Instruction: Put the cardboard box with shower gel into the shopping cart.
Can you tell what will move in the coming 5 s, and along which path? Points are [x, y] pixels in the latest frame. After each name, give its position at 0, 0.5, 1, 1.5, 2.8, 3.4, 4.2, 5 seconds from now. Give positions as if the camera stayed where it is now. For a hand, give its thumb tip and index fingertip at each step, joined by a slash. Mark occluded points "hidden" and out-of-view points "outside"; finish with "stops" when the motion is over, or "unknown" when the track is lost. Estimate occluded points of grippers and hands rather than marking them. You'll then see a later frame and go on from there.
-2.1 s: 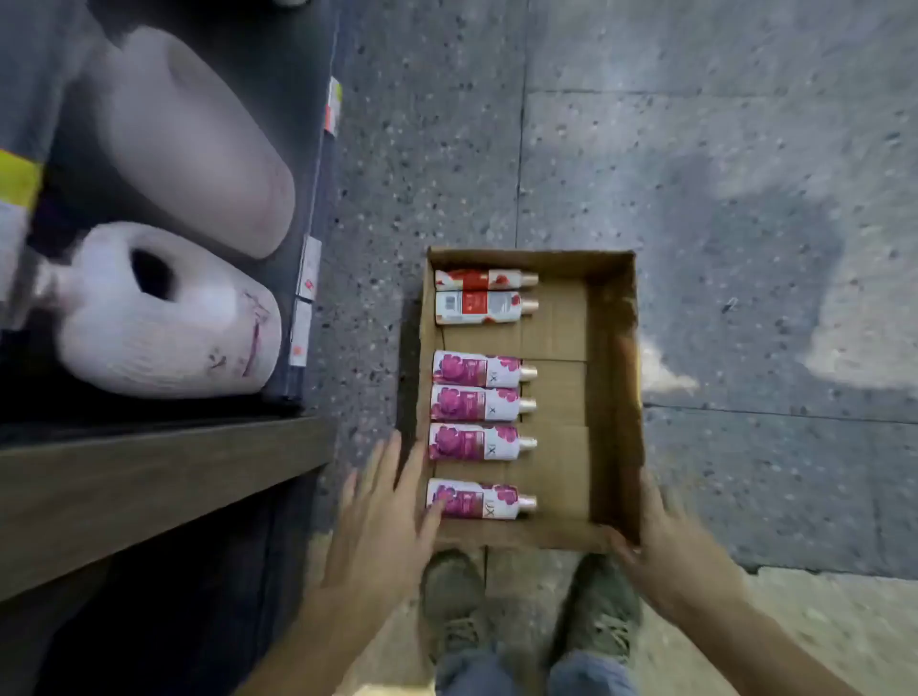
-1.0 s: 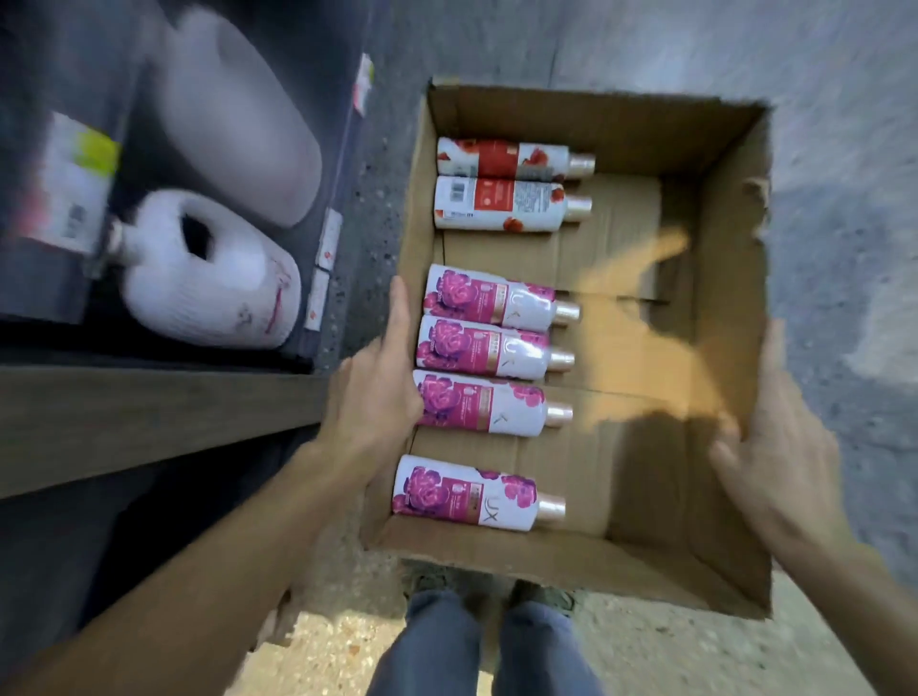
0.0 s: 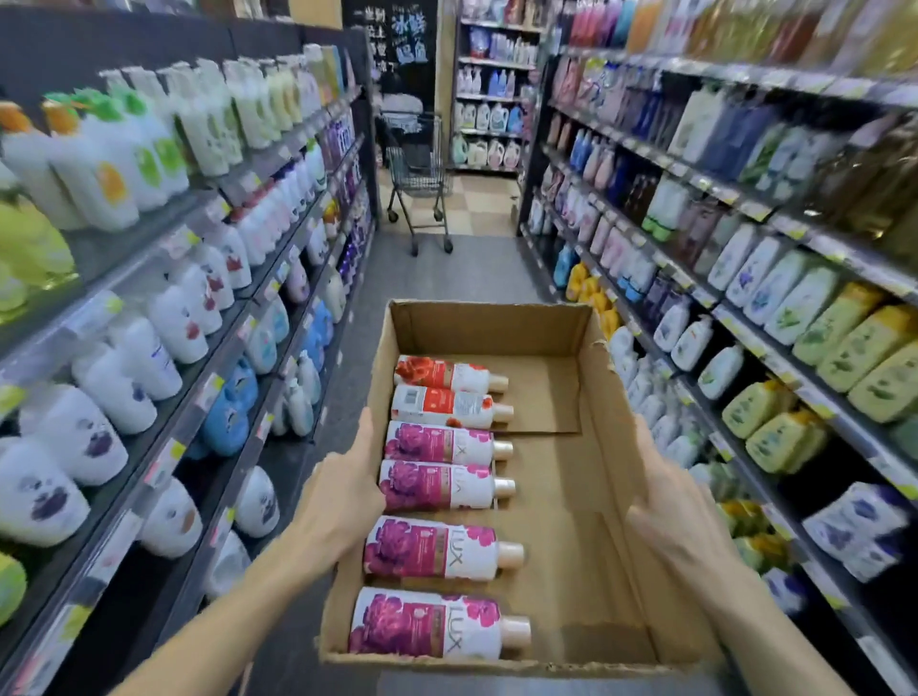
open cardboard box: [509, 485] [506, 283] [486, 201] [457, 149] [433, 105] [422, 106] [419, 137] [421, 164]
white and red LUX bottle: [448, 376] [467, 253] [456, 182] [437, 141] [418, 104] [405, 110] [407, 140] [410, 166]
white and red LUX bottle: [448, 408] [468, 269] [457, 192] [437, 149] [420, 109] [407, 114] [409, 147] [410, 175]
white and magenta LUX bottle: [445, 443] [469, 275] [458, 194] [437, 148] [421, 107] [409, 113] [410, 147] [412, 176]
white and magenta LUX bottle: [442, 485] [469, 287] [459, 200] [437, 151] [421, 110] [410, 115] [411, 150] [414, 180]
white and magenta LUX bottle: [439, 551] [470, 297] [460, 204] [437, 152] [423, 109] [414, 113] [414, 148] [417, 178]
white and magenta LUX bottle: [435, 626] [469, 298] [462, 203] [438, 147] [424, 105] [415, 110] [415, 148] [418, 179]
left hand: [394, 473]/[370, 387] [446, 268]/[434, 233] [434, 191]/[433, 159] [420, 142]/[415, 122] [414, 98]/[409, 89] [407, 104]/[398, 97] [407, 145]/[397, 137] [404, 171]/[403, 173]
right hand: [647, 501]/[647, 405] [582, 281]/[586, 231] [538, 199]/[538, 163] [498, 151]/[497, 124] [459, 111]/[457, 94] [442, 113]/[438, 100] [439, 146]/[439, 144] [438, 172]/[438, 172]

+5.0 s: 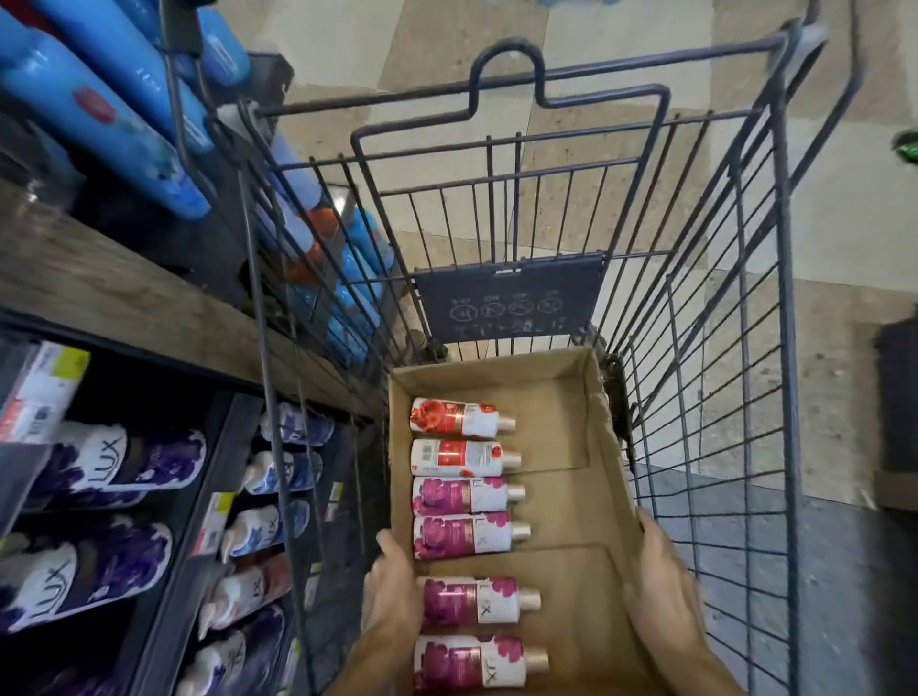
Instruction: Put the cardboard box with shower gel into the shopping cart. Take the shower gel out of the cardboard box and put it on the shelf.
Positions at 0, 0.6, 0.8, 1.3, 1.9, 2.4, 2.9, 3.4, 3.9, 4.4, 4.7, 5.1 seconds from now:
open cardboard box: [519, 524] [519, 527] [516, 527] [510, 502] stops
white and red LUX bottle: [459, 418] [460, 404] [461, 402] [472, 402] [465, 410] [449, 418] outside hidden hidden hidden hidden hidden
white and red LUX bottle: [462, 458] [466, 451] [466, 450] [466, 450] [477, 446] [473, 460] [230, 521] hidden hidden hidden hidden hidden
white and magenta LUX bottle: [476, 601] [480, 577] [458, 575] stops
white and magenta LUX bottle: [476, 663] [482, 642] [460, 632] stops
left hand: [398, 558]/[396, 550] [415, 556]/[398, 497] [427, 534]/[418, 477] [455, 400]/[449, 389] [451, 420]/[456, 384] [471, 436]/[436, 411] outside unknown
right hand: [636, 571]/[638, 504] [627, 551]/[639, 505] [599, 554]/[644, 499] [465, 452]/[466, 471] [456, 423]/[483, 461] [466, 426]/[481, 438] [40, 391]/[207, 306] unknown

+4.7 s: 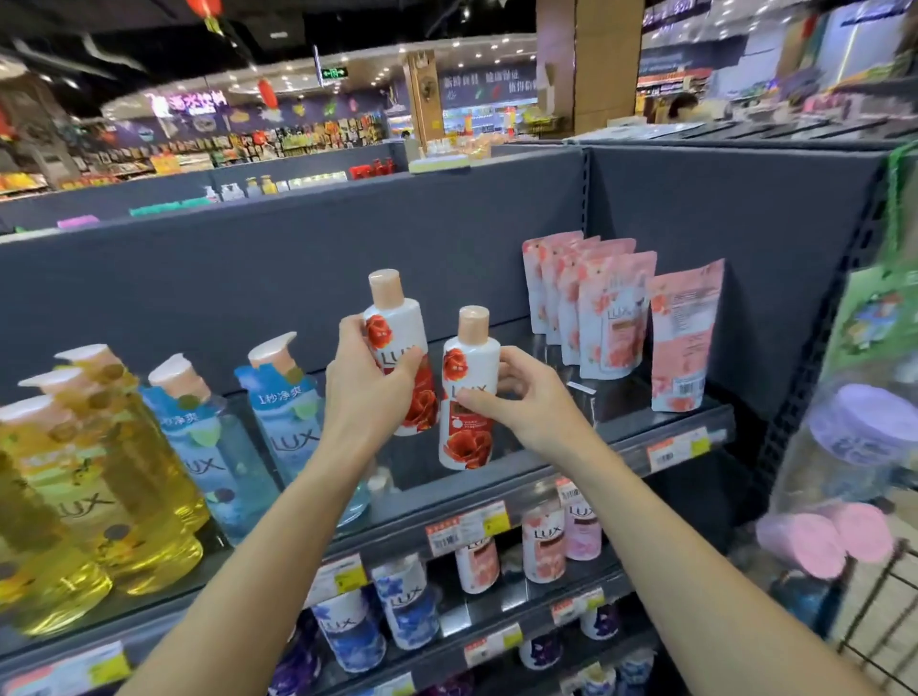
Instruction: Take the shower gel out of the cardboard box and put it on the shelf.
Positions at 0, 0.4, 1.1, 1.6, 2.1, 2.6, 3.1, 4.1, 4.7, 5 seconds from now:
white and red LUX bottle: [399, 354] [359, 322] [341, 348] [398, 380] [417, 407] [419, 401] [415, 396] hidden hidden hidden
white and red LUX bottle: [468, 392] [436, 393] [415, 382] [408, 363] [401, 343] stops
left hand: [418, 345]/[390, 323] [377, 314]/[350, 284] [363, 343]/[332, 310] [412, 376]/[381, 333] [426, 402]/[402, 377] [428, 395]/[406, 373] [438, 408]/[389, 370] outside outside outside
right hand: [460, 390]/[469, 360] [426, 393]/[432, 365] [406, 391]/[414, 356] [484, 501]/[496, 435] [485, 500]/[501, 444] [484, 500]/[496, 438] [486, 503]/[499, 441] outside outside outside

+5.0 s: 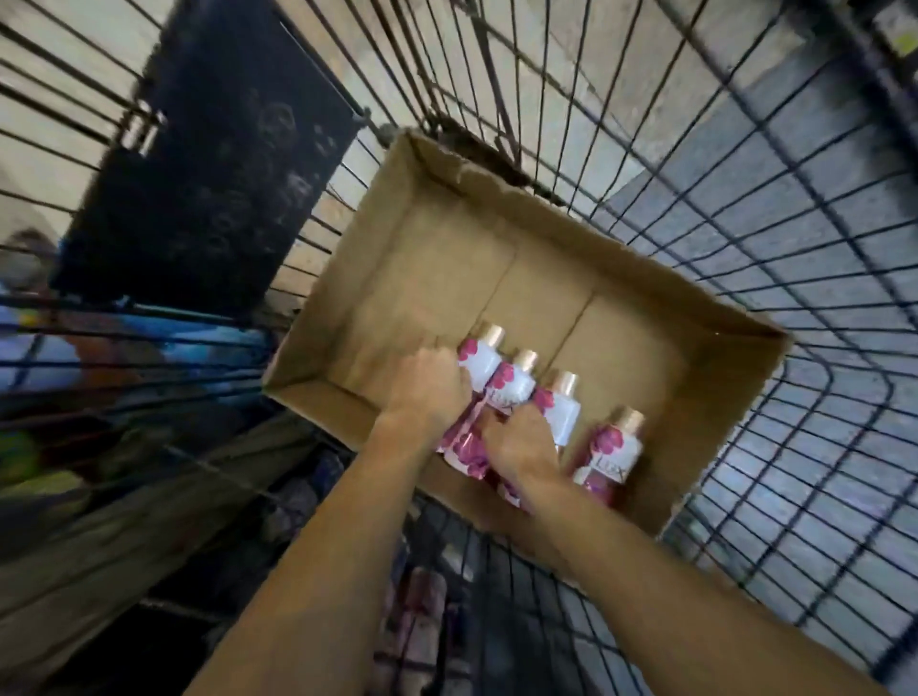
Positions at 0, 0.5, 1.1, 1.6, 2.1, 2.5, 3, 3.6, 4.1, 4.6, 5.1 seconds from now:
white and magenta LUX bottle: [470, 370] [462, 385] [453, 386] [455, 349] hidden hidden hidden hidden hidden hidden hidden
white and magenta LUX bottle: [491, 415] [493, 412] [492, 403] [522, 343] hidden hidden hidden hidden hidden hidden hidden
left hand: [459, 366]/[445, 360] [470, 392]/[447, 357] [471, 394]/[462, 371] [492, 341]/[454, 321] unknown
right hand: [487, 408]/[498, 418] [483, 403]/[522, 402] [483, 392]/[503, 387] [517, 343]/[522, 310] unknown

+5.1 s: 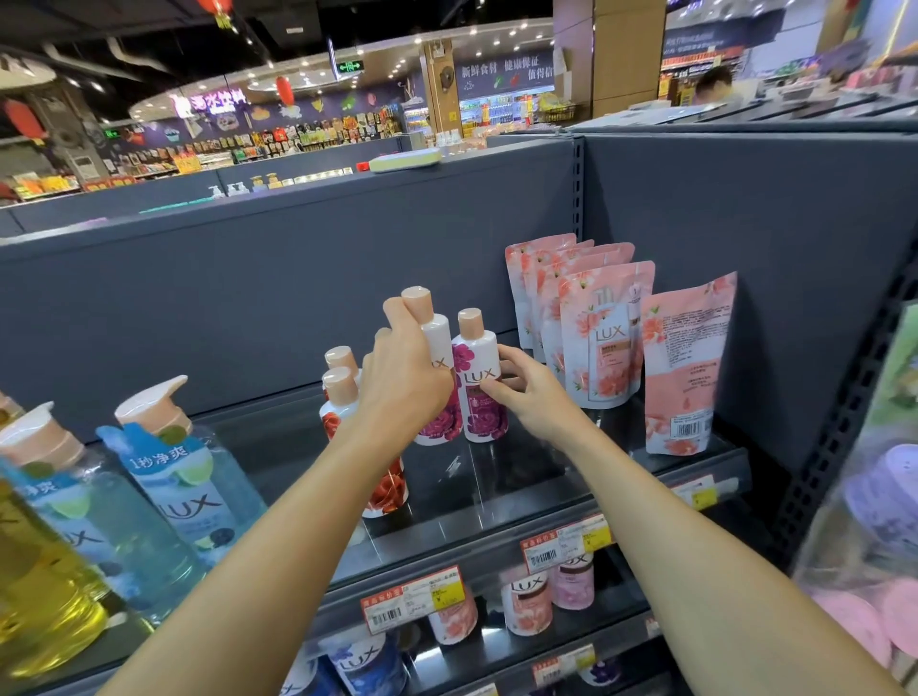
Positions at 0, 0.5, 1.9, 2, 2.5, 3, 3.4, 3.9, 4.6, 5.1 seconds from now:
white and magenta LUX bottle: [433, 367] [428, 365] [403, 361] stops
white and magenta LUX bottle: [479, 376] [462, 349] stops
left hand: [441, 367]/[415, 322] [437, 366]/[411, 317] [456, 396]/[400, 320] [472, 380]/[423, 304] outside outside outside outside outside outside
right hand: [482, 379]/[485, 348] [488, 413]/[515, 368] [523, 545]/[538, 443] [521, 551]/[539, 446] outside/[773, 677] outside outside outside outside outside

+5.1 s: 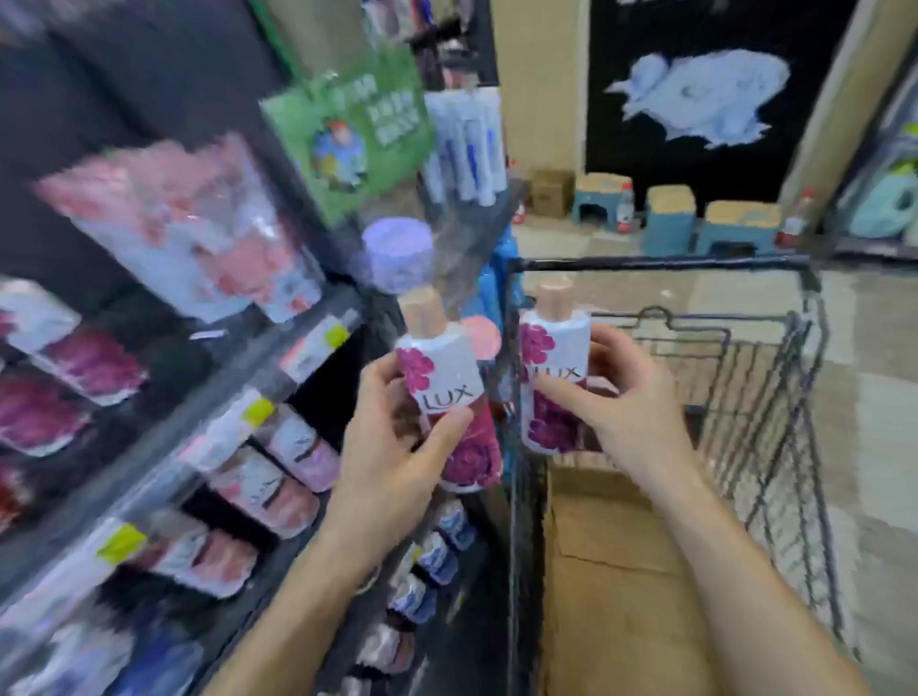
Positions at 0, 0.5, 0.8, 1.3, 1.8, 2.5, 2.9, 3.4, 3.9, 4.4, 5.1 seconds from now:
white and magenta LUX bottle: [448, 395] outside outside outside outside outside outside outside outside outside outside
white and magenta LUX bottle: [554, 373] [30, 422] outside [33, 350] stops
left hand: [472, 409]/[431, 360] outside outside outside outside outside outside outside outside outside [12, 473]/[16, 447]
right hand: [538, 384]/[560, 336] [11, 453]/[5, 386] outside [11, 360]/[24, 313] [15, 360]/[22, 315] [125, 442]/[163, 377] [134, 436]/[166, 373] [136, 434]/[166, 374] [135, 436]/[169, 375] [136, 434]/[168, 373] [126, 436]/[160, 372]

